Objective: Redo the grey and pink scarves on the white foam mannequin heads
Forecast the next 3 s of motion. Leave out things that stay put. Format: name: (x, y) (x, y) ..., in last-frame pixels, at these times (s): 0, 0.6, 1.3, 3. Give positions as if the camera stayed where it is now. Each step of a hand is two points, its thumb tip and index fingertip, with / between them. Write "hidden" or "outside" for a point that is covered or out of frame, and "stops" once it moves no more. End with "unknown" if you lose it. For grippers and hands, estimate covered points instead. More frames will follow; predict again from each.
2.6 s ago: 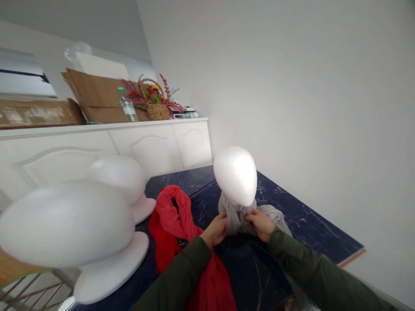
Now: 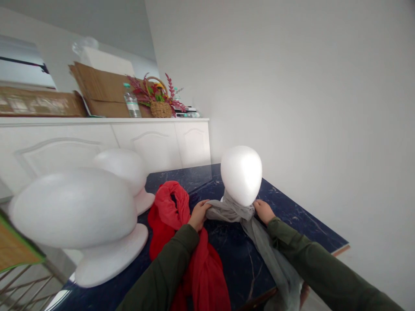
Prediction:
white foam mannequin head: (241, 179) (231, 177) (233, 176) (236, 177)
left hand: (213, 203)/(212, 201) (218, 204)/(223, 204) (226, 216)/(223, 210) unknown
right hand: (255, 202)/(254, 209) (252, 201)/(256, 197) (251, 201)/(246, 203) (252, 206)/(256, 202)

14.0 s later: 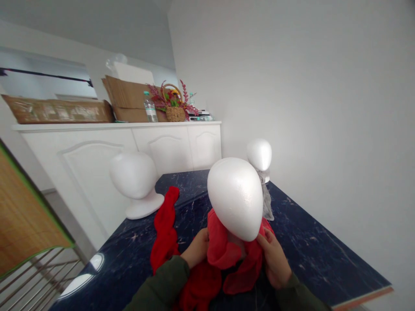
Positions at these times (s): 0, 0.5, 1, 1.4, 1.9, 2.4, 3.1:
pink scarf: (233, 254) (238, 254) (231, 254) (231, 258) (235, 258) (224, 257) (220, 257)
right hand: (254, 233)/(252, 223) (255, 237)/(245, 234) (232, 250)/(228, 240) (231, 255)/(224, 265) (255, 262)/(254, 257) (221, 261)/(214, 250) (226, 273)/(221, 258)

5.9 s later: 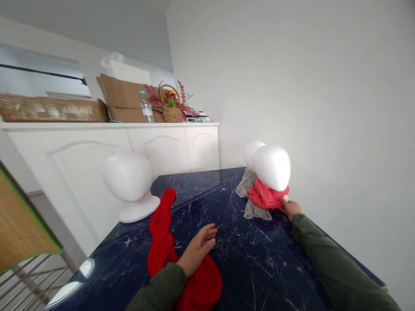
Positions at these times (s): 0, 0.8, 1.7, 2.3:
red scarf: (162, 252) (171, 271) (206, 258) (222, 258)
left hand: (213, 239)/(215, 226) (166, 226)/(167, 218) (155, 219)/(152, 216) (147, 205)/(122, 204)
right hand: (280, 196)/(279, 199) (280, 205)/(288, 202) (236, 206)/(237, 213) (235, 236)/(237, 233)

